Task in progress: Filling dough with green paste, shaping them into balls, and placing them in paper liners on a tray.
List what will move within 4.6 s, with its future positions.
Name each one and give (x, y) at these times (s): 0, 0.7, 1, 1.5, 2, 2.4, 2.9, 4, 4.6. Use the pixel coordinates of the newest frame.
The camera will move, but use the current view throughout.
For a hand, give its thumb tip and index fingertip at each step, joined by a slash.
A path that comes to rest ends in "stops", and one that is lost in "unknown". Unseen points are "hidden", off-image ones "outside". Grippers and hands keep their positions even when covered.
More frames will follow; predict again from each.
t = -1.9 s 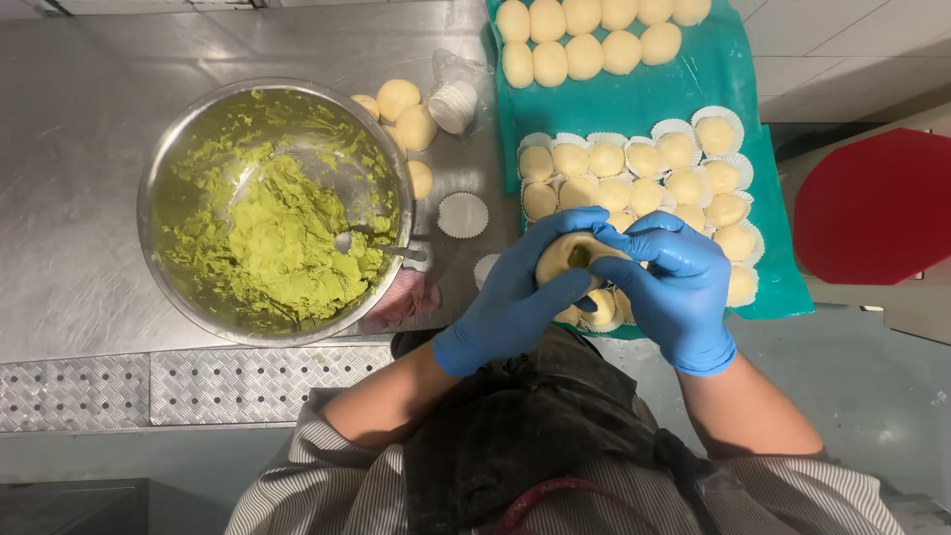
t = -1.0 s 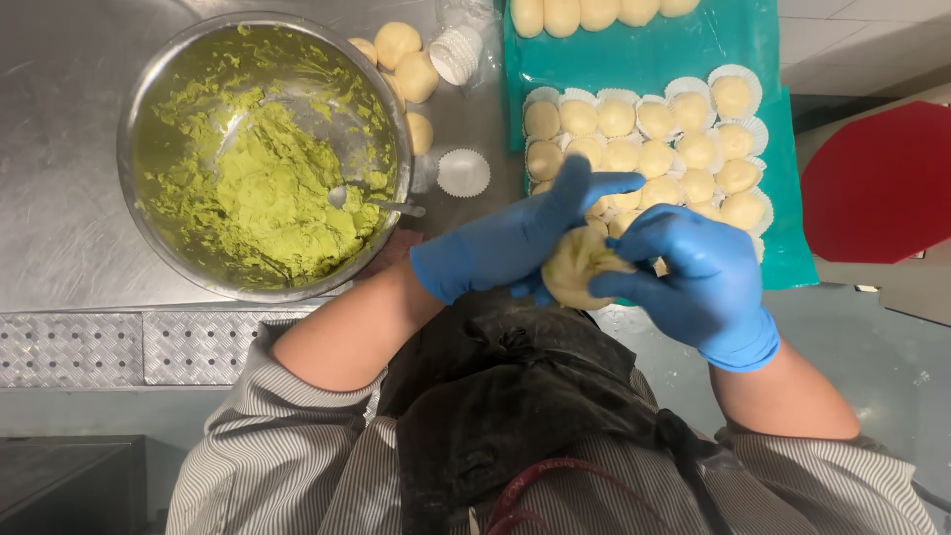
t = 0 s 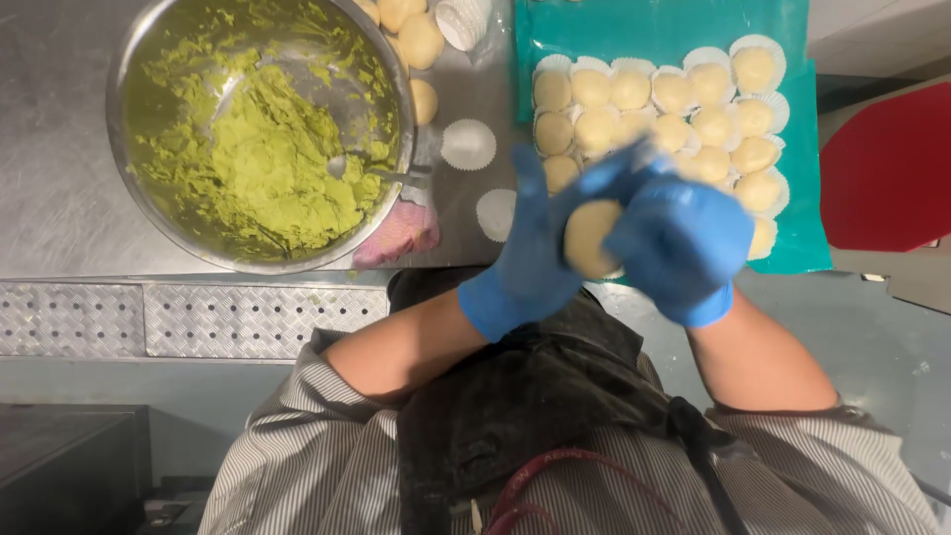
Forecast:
filled dough ball: (594, 238) (576, 205) (546, 216) (686, 190) (655, 210) (650, 158) (664, 149) outside outside
white paper liner: (496, 214) (496, 214) (508, 212) (519, 210) (577, 181) (600, 175) (638, 138) outside outside
pale dough ball: (423, 103) (423, 103) (423, 103) (423, 103) (423, 103) (423, 103) (423, 103) (423, 103) (442, 115)
left hand: (512, 149)/(645, 152) (491, 193)/(560, 108) (505, 155)/(621, 162) (508, 209)/(495, 184) (545, 176)/(552, 141) (565, 180)/(586, 179) (559, 178)/(586, 176) (487, 204)/(484, 183) (477, 219)/(485, 200)
right hand: (601, 218)/(615, 226) (611, 163)/(612, 191) (524, 254)/(568, 234) (750, 161)/(679, 170) (670, 180)/(609, 192) (633, 171)/(636, 142) (577, 206)/(586, 165) (550, 14)/outside (418, 104)/(418, 104)

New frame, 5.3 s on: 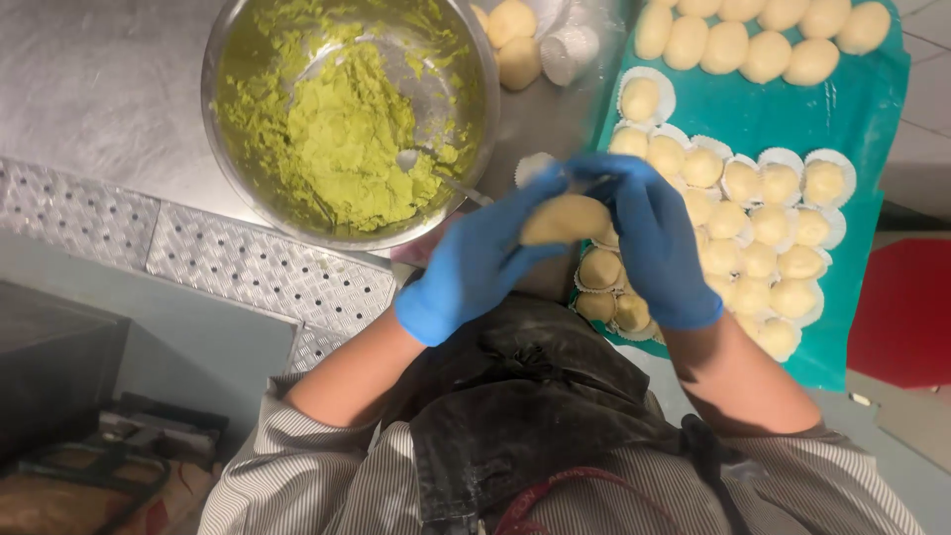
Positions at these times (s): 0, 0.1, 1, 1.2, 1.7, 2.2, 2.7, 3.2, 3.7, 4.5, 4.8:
pale dough ball: (565, 220) (566, 224) (577, 249) (562, 263) (567, 265) (555, 273) (577, 288) (572, 289) (576, 269) (380, 250) (385, 256)
metal spoon: (443, 180) (443, 180) (443, 180) (443, 180) (443, 180) (443, 180) (443, 180) (443, 180) (443, 180) (584, 191) (595, 175)
left hand: (551, 247)/(551, 170) (553, 251)/(552, 184) (536, 264)/(546, 242) (547, 273)/(545, 244) (533, 275)/(527, 262) (523, 264)/(532, 244) (557, 282)/(560, 255) (561, 277)/(558, 226) (572, 318)/(562, 213) (324, 220)/(372, 218) (329, 236)/(384, 219)
right hand: (621, 175)/(578, 161) (566, 246)/(573, 180) (693, 270)/(592, 177) (583, 224)/(579, 215) (584, 242)/(580, 262) (564, 274)/(568, 233) (560, 284)/(568, 260) (580, 271)/(583, 270) (604, 249)/(606, 262) (598, 204)/(641, 190) (615, 179)/(626, 173)

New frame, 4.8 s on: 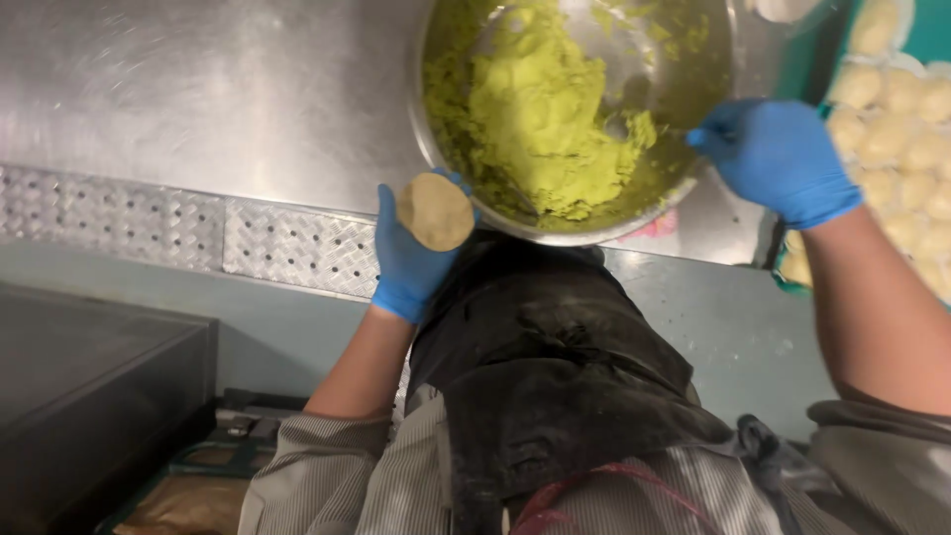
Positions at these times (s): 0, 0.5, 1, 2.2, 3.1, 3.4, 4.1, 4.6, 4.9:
pale dough ball: (437, 211) (435, 213) (434, 218) (539, 143) (481, 124) (499, 161) (552, 164) (466, 170) (475, 178)
metal spoon: (672, 132) (637, 63) (638, 90) (631, 171) (677, 152) (662, 176) (674, 168) (687, 159) (687, 159)
left hand: (382, 186)/(439, 171) (382, 191)/(440, 173) (382, 195)/(444, 177) (593, 187)/(545, 92) (497, 128)/(486, 87) (495, 154)/(513, 118) (560, 167)/(578, 111) (455, 169)/(474, 124) (432, 158)/(479, 129)
right hand: (700, 137)/(713, 131) (687, 40)/(710, 51) (636, 52)/(637, 59) (667, 184)/(667, 196) (736, 171)/(735, 164) (698, 185)/(696, 183) (641, 125)/(639, 112) (642, 95)/(654, 103) (641, 81)/(633, 65)

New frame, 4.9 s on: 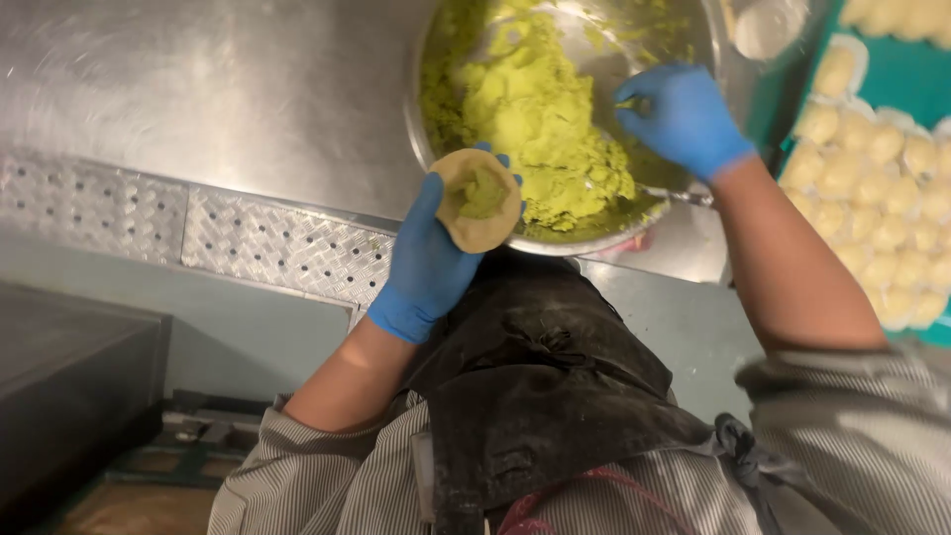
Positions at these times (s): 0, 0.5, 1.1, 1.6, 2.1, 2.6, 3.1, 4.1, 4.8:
pale dough ball: (475, 199) (536, 195) (581, 243) (585, 264) (704, 282) (841, 294) (855, 254) (829, 262) (867, 266)
left hand: (436, 180)/(480, 152) (544, 211)/(555, 170) (588, 278)/(605, 208) (610, 273)/(614, 228) (746, 302)/(773, 245) (860, 289)/(863, 304) (904, 248)/(927, 221) (865, 260)/(896, 218) (906, 278)/(935, 217)
right hand: (629, 111)/(621, 96) (545, 237)/(548, 211) (634, 250)/(634, 239) (620, 264)/(622, 252) (728, 304)/(743, 283) (879, 308)/(922, 300) (884, 269)/(922, 226) (847, 255)/(870, 256) (881, 269)/(921, 249)

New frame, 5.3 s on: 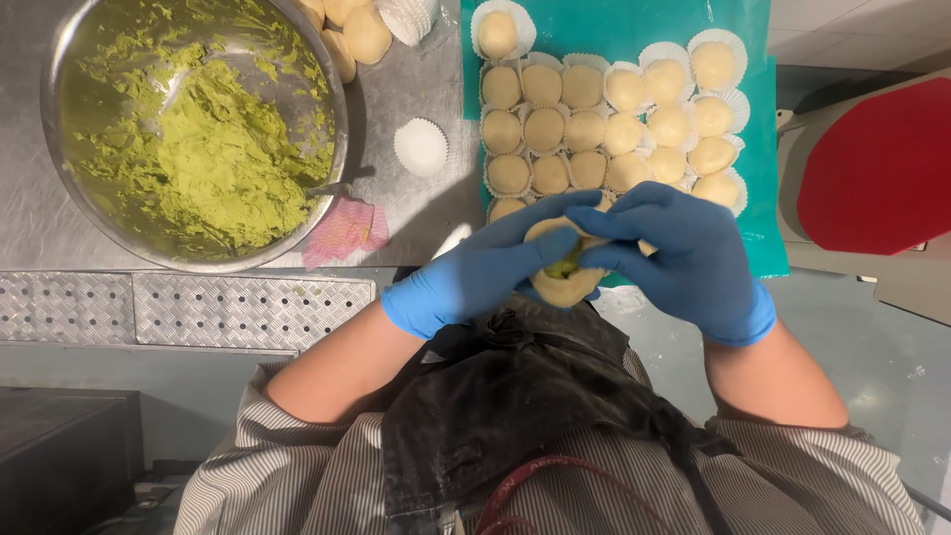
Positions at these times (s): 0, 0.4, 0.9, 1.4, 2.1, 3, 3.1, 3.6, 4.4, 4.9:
pale dough ball: (565, 262) (556, 257) (571, 242) (586, 250) (559, 289) (556, 260) (570, 262) (561, 254) (578, 262) (559, 277)
left hand: (565, 235)/(592, 200) (561, 249)/(598, 219) (572, 235)/(605, 195) (566, 241)/(600, 164) (505, 250)/(619, 193) (520, 151)/(651, 186) (510, 155)/(644, 186) (509, 163)/(634, 174) (522, 145)/(635, 149) (475, 175)/(582, 142)
right hand: (591, 264)/(586, 222) (585, 275)/(586, 268) (600, 242)/(616, 221) (597, 283)/(625, 238) (555, 325)/(576, 230) (552, 264)/(562, 249) (565, 288)/(598, 254) (547, 273)/(579, 238) (615, 225)/(593, 218) (518, 289)/(529, 240)

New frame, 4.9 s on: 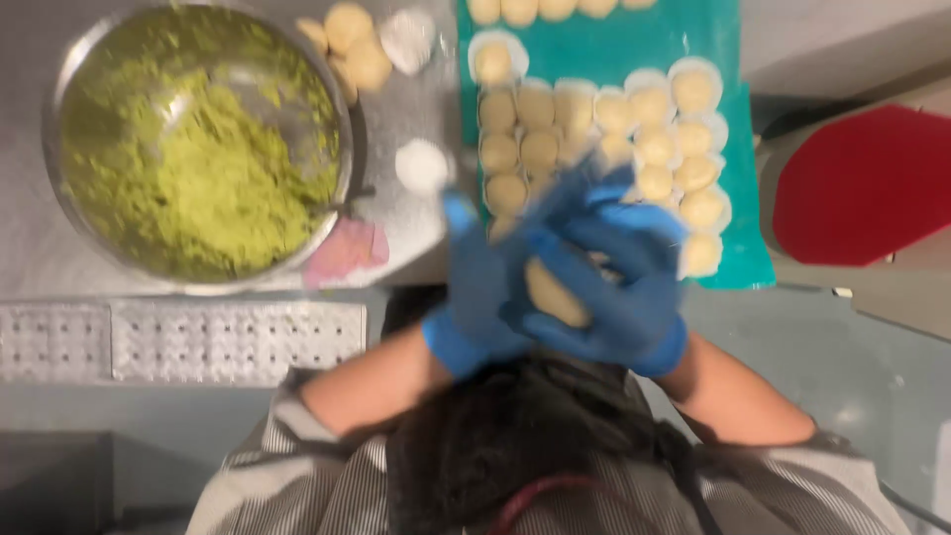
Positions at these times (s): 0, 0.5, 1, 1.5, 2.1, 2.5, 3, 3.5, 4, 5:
pale dough ball: (557, 290) (528, 298) (597, 280) (639, 269) (600, 267) (612, 240) (568, 196) (556, 204) (593, 49) (545, 67)
white paper liner: (422, 165) (422, 165) (432, 181) (445, 172) (425, 191) (400, 175) (545, 216) (567, 200) (599, 45) (548, 61)
left hand: (473, 189)/(576, 158) (427, 174)/(559, 147) (432, 182)/(428, 141) (431, 169)/(426, 164) (422, 217)/(406, 205) (425, 192)/(412, 182) (525, 212)/(535, 169) (538, 188)/(557, 172) (524, 147)/(519, 124) (215, 291)/(226, 279)
right hand: (517, 301)/(529, 254) (501, 320)/(483, 281) (578, 265)/(571, 257) (630, 245)/(620, 246) (588, 236)/(580, 243) (626, 233)/(587, 200) (574, 204)/(570, 155) (541, 233)/(572, 169) (608, 56)/(619, 17) (332, 85)/(321, 51)

